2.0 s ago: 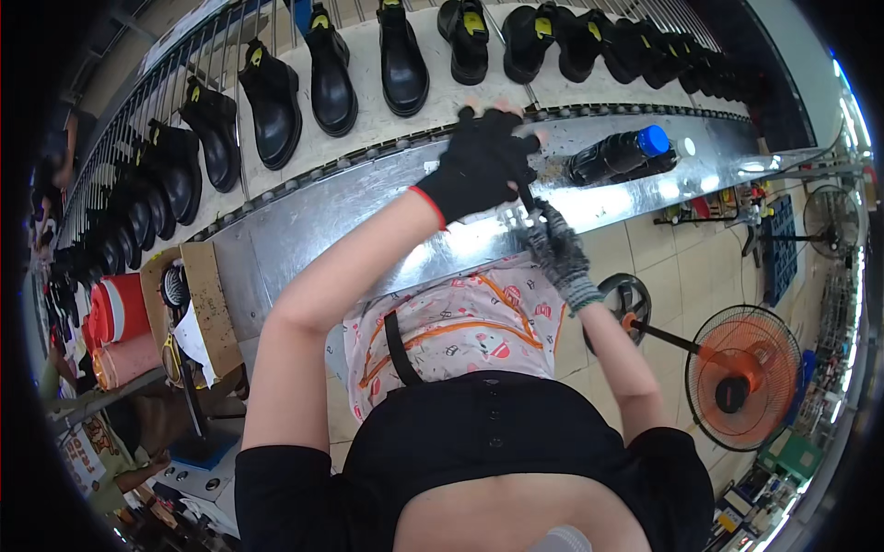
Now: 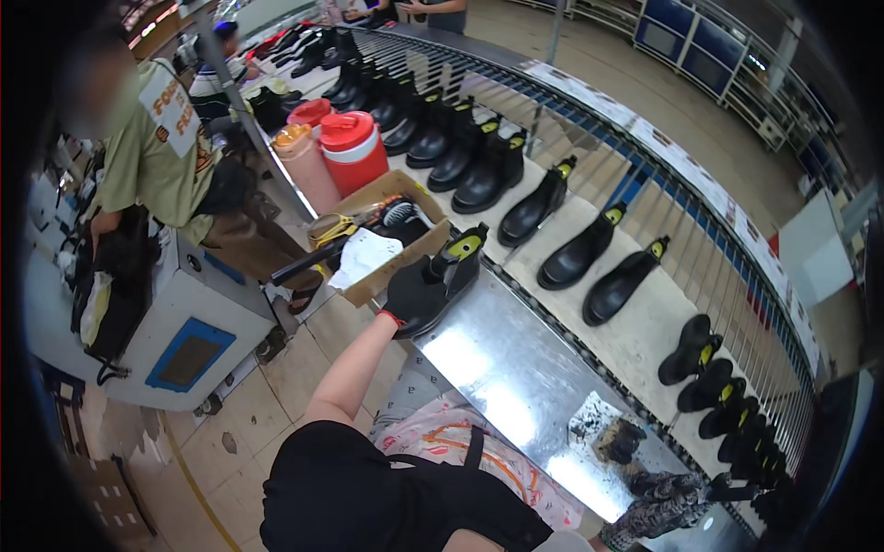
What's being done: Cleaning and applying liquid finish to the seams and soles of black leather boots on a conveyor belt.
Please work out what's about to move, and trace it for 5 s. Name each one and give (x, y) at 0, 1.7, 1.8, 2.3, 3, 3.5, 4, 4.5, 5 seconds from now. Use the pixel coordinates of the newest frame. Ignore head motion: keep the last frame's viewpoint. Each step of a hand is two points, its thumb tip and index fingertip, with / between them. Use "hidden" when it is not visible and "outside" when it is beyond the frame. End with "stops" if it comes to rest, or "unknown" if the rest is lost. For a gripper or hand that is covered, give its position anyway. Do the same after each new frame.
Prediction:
black leather ankle boot: (622, 283) (534, 327) (520, 330) (516, 368) (505, 367) (503, 367) (505, 371) stops
syringe of black liquid: (729, 493) (726, 508) (732, 496) (727, 501) (729, 509) (728, 526) (715, 533) (576, 475) (710, 484)
left hand: (453, 292)/(443, 271) (520, 344)/(528, 327) (511, 353)/(518, 332) (541, 330)/(549, 286) (546, 349)/(560, 317) (549, 351)/(557, 316) (551, 351)/(562, 319) stops
right hand: (683, 494)/(706, 489) (689, 508)/(709, 502) (698, 493)/(723, 482) (704, 496)/(729, 487) (719, 505)/(724, 487) (703, 510)/(720, 499) (694, 520)/(707, 497) (557, 484)/(566, 482) (678, 469)/(706, 466)

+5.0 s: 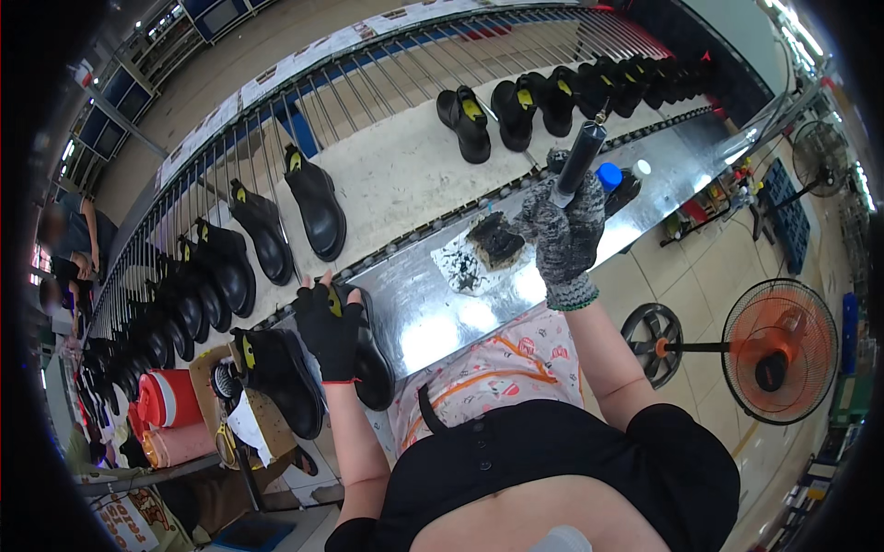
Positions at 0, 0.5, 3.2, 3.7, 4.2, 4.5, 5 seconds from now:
syringe of black liquid: (577, 166) (586, 159) (571, 170) (556, 161) (562, 165) (518, 258) (521, 276)
left hand: (353, 294)/(326, 271) outside/(144, 521) unknown
right hand: (530, 204)/(550, 164) (534, 193)/(555, 163) (587, 193)/(530, 212) (561, 184)/(510, 178) (556, 192)/(517, 185) (526, 277)/(529, 264) (527, 294)/(536, 271)

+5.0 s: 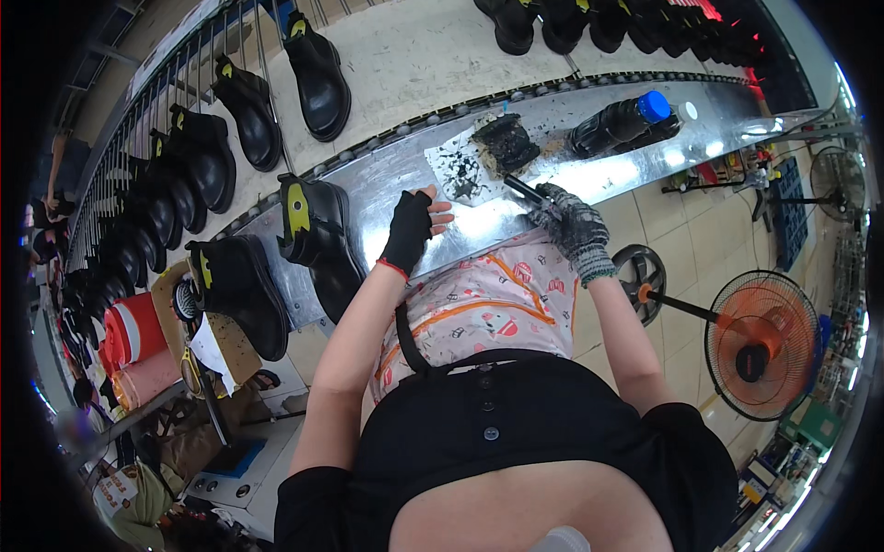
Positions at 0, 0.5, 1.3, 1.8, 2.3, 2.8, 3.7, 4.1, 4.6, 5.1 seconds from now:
black leather ankle boot: (320, 243) (320, 243) (320, 243) (320, 243) (320, 243) (320, 243) (323, 245) (328, 233) (362, 214) (366, 213)
syringe of black liquid: (528, 192) (545, 199) (516, 210) (512, 209) (502, 213) (504, 213) (534, 195) (522, 202) (500, 205) (456, 195)
left hand: (430, 187)/(433, 193) (421, 198)/(428, 203) (459, 189)/(439, 196) (441, 193)/(448, 191) (477, 176)/(481, 186) (482, 175)/(481, 183) (256, 171)/(307, 172) (245, 171)/(301, 197) (253, 184)/(329, 215) (260, 184)/(339, 219)
right hand: (532, 214)/(544, 190) (546, 217)/(556, 201) (506, 235)/(516, 226) (508, 233)/(521, 222) (499, 232)/(513, 222) (505, 233)/(505, 240) (528, 211)/(532, 194) (528, 219)/(531, 208) (531, 257)/(511, 195) (513, 228)/(453, 196)

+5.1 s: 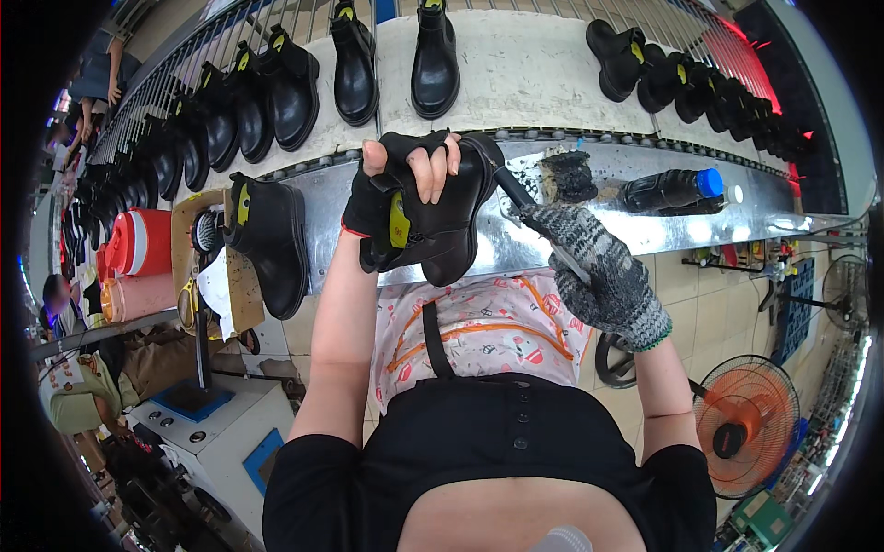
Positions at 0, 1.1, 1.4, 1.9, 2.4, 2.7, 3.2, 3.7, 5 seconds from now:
black leather ankle boot: (434, 207) (427, 205) (407, 199) (390, 198) (381, 197) (378, 197) (380, 194) (408, 178) (422, 208)
syringe of black liquid: (536, 218) (523, 212) (494, 211) (465, 216) (462, 226) (468, 235) (498, 254) (519, 247) (544, 235)
left hand: (354, 140)/(416, 204) (340, 137)/(408, 195) (306, 133)/(373, 178) (285, 141)/(346, 175) (275, 148)/(330, 175) (272, 152)/(324, 176) (270, 146)/(323, 160) (308, 119)/(362, 119) (382, 194)/(337, 192)
right hand: (576, 265)/(535, 218) (551, 265)/(526, 218) (522, 254)/(494, 218) (504, 254)/(466, 223) (488, 251)/(461, 226) (499, 236)/(467, 228) (523, 252)/(496, 245) (586, 216)/(519, 231) (607, 215)/(548, 217)

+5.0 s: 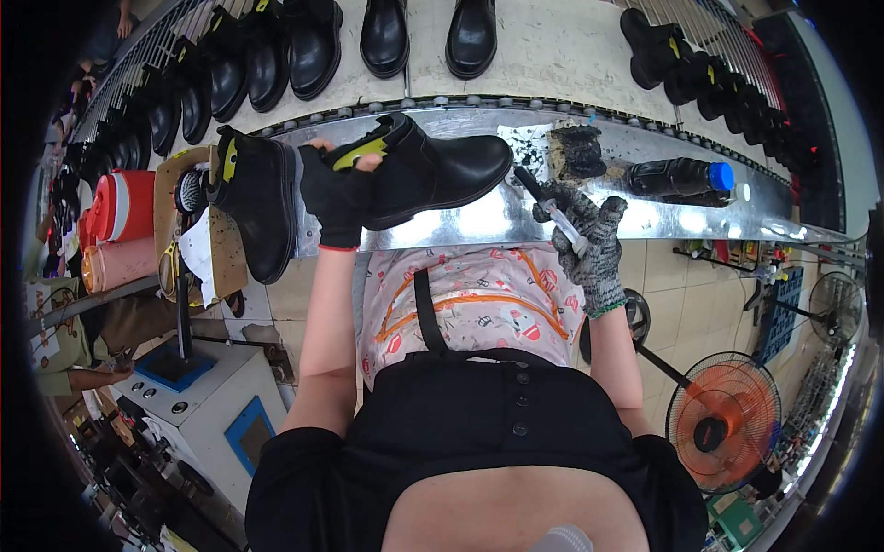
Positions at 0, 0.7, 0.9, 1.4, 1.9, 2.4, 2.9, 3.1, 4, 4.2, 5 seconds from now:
black leather ankle boot: (421, 171) (459, 197) (463, 193) (468, 185) (461, 189) (461, 188) (462, 187) (463, 186) (449, 190) (444, 195) (434, 189)
syringe of black liquid: (548, 208) (539, 231) (549, 248) (629, 258) (603, 221) (569, 246) (550, 256) (562, 259) (587, 219) (596, 215) (529, 255)
left hand: (382, 152)/(333, 148) (441, 245)/(425, 208) (454, 242)/(443, 205) (445, 209)/(448, 189) (441, 225)/(438, 198) unknown
right hand: (616, 194)/(554, 190) (611, 224)/(543, 220) (612, 238)/(550, 237) (646, 279)/(632, 249) (598, 232)/(615, 207) (570, 306)/(577, 235) (573, 300)/(557, 256) (588, 300)/(567, 260) (585, 237)/(587, 230) (589, 233)/(593, 225) (547, 299)/(535, 250)

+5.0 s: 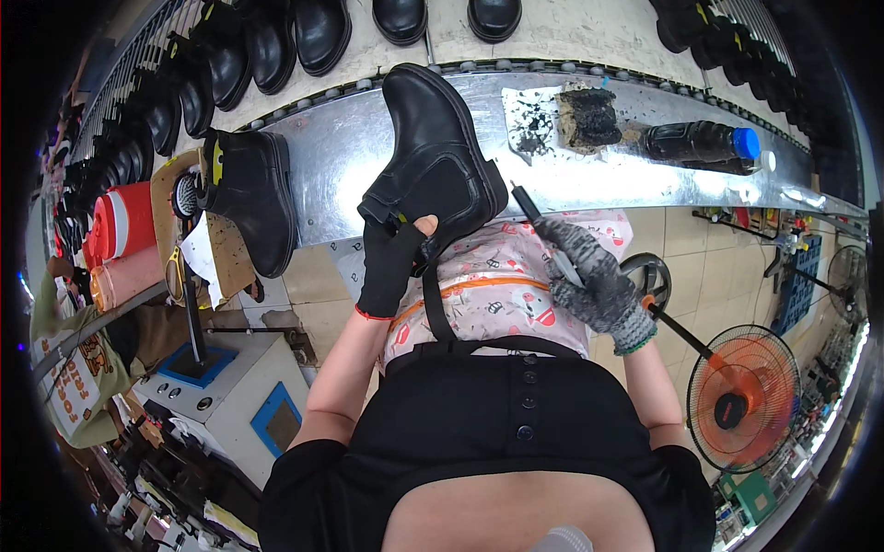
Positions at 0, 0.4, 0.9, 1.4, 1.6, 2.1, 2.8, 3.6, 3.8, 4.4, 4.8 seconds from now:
black leather ankle boot: (435, 166) (437, 164) (438, 165) (423, 165) (413, 154) (417, 149) (432, 147) (427, 147) (430, 145) stops
syringe of black liquid: (543, 232) (531, 239) (535, 249) (569, 181) (535, 162) hidden hidden hidden hidden hidden hidden
white cloth: (199, 257) (199, 257) (199, 257) (199, 257) (199, 257) (199, 257) (166, 249) (356, 143) (365, 148) (340, 143) (207, 209)
left hand: (431, 218)/(416, 182) (433, 218)/(417, 183) (434, 217)/(418, 182) (398, 220)/(393, 193) (374, 202)/(370, 154) (215, 180)/(194, 168) (199, 208)/(197, 215) (354, 149)/(354, 142) (362, 159)/(362, 150) (375, 168)/(373, 161) (166, 253)/(166, 252)
right hand: (564, 280)/(549, 226) (552, 278)/(528, 238) (555, 284)/(537, 250) (563, 211)/(565, 196) (534, 193)/(534, 161) (423, 130)/(432, 103) (438, 119)/(449, 99) (430, 121)/(450, 103) (433, 123)/(452, 105) (438, 119)/(453, 96) (442, 111)/(456, 95)

